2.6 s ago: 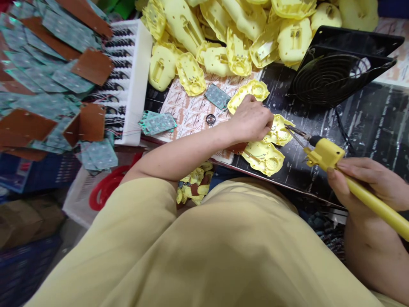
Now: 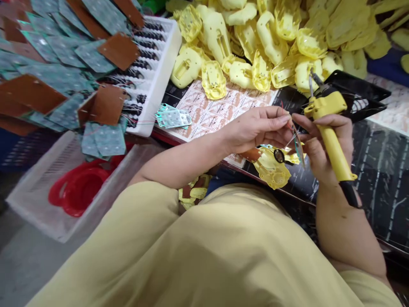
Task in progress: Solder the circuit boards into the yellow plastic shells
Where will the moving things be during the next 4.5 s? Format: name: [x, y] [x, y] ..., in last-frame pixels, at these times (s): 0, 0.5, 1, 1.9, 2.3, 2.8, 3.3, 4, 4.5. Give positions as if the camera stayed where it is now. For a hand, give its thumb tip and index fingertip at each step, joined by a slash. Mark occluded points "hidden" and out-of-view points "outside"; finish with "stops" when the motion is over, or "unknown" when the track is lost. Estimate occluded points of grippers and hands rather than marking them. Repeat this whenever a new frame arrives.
yellow soldering gun: [325, 115] [336, 126] [319, 133] [342, 145] [352, 153] [343, 163] [321, 152] [327, 148] [342, 149]
yellow plastic shell: [274, 120] [274, 120] [274, 120] [272, 121] [284, 132] [287, 133] stops
green and brown circuit board: [299, 149] [306, 161] [297, 166] hidden hidden hidden hidden hidden hidden
left hand: [297, 115]/[289, 131] [279, 156]/[292, 157] [288, 143]/[296, 145] [263, 111]/[265, 113] [284, 117]/[286, 121] [277, 123]/[283, 126] stops
right hand: [301, 141]/[316, 127] [304, 145]/[325, 133] [290, 152]/[305, 138] [317, 159]/[316, 158] [325, 163]/[324, 163] [337, 171]/[369, 155] [316, 159]/[326, 156] [318, 156]/[330, 155] [336, 153]/[345, 158]

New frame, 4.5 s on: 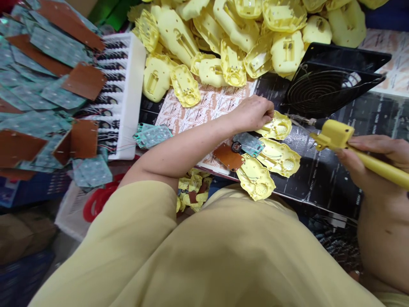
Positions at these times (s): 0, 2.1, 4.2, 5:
yellow soldering gun: [336, 139] [336, 154] [339, 151] [334, 148]
yellow plastic shell: hidden hidden [266, 140] [287, 155]
left hand: [263, 119]/[269, 121] [262, 121]/[264, 125] [237, 142]/[264, 142] [222, 160]/[226, 142]
right hand: [328, 146]/[342, 148] [327, 164]/[355, 146] [294, 166]/[301, 157] [311, 167]/[302, 161]

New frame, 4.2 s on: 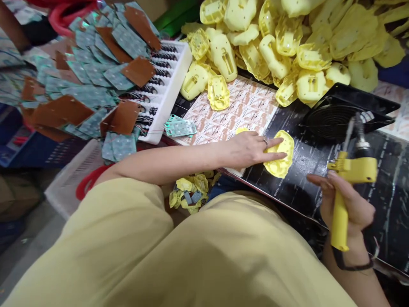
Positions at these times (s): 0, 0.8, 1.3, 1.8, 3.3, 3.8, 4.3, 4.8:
yellow soldering gun: [350, 173] [343, 172] [309, 180] [338, 179] [320, 169] [326, 172] [323, 166] [307, 163]
yellow plastic shell: [279, 153] [297, 170] [295, 176] [308, 188] [274, 178] stops
yellow plastic shell: [243, 132] [243, 132] [243, 132] [274, 151] [276, 148] stops
yellow plastic shell: hidden [238, 157] [262, 133] [265, 128] stops
green and brown circuit board: hidden hidden hidden hidden hidden hidden [125, 70] [106, 95]
left hand: [255, 149]/[279, 154] [238, 162]/[243, 148] [245, 137]/[270, 133] [264, 157]/[279, 148] [228, 103]/[236, 111] [187, 131]/[178, 120] [140, 85]/[125, 74] [119, 104]/[107, 91]
right hand: [306, 181]/[314, 172] [319, 186]/[311, 178] [297, 191]/[288, 185] [314, 199]/[309, 190] [292, 187]/[294, 176] [297, 185]/[302, 169] [300, 183]/[291, 176] [287, 179]/[282, 178]

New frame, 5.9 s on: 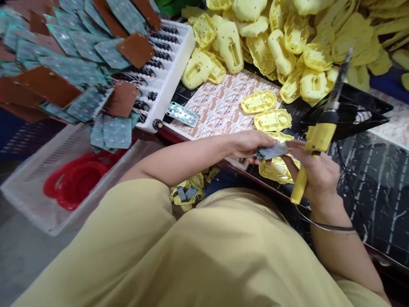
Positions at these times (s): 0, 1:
yellow soldering gun: [320, 139] [318, 161]
green and brown circuit board: [272, 151] [234, 156]
left hand: [285, 142]/[284, 154] [273, 147]/[270, 148]
right hand: [282, 157]/[286, 153] [283, 182]/[292, 169]

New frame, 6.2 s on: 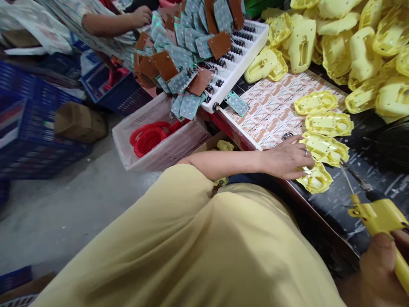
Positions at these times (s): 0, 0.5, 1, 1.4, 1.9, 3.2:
yellow soldering gun: [380, 220] [379, 176] [378, 136] [377, 156] [373, 201] [380, 208]
yellow plastic shell: [315, 178] [306, 174] stops
yellow plastic shell: [326, 149] [326, 149] [321, 147] [322, 158] stops
green and brown circuit board: [237, 103] [238, 104] [245, 49] hidden hidden hidden
left hand: [304, 168]/[304, 168] [241, 99]/[230, 102] [251, 4]/[259, 26] [312, 146]/[315, 151] [309, 147]/[311, 151] [309, 147]/[309, 150]

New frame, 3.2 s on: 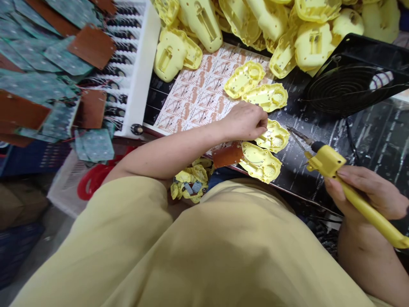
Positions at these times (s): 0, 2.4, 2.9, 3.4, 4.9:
yellow soldering gun: [328, 164] hidden hidden [274, 74] [287, 77]
yellow plastic shell: [272, 136] [255, 147] stops
yellow plastic shell: [266, 97] [266, 97] [266, 97] [261, 100] [266, 108]
green and brown circuit board: hidden [98, 144] [99, 143] [100, 142] [177, 91]

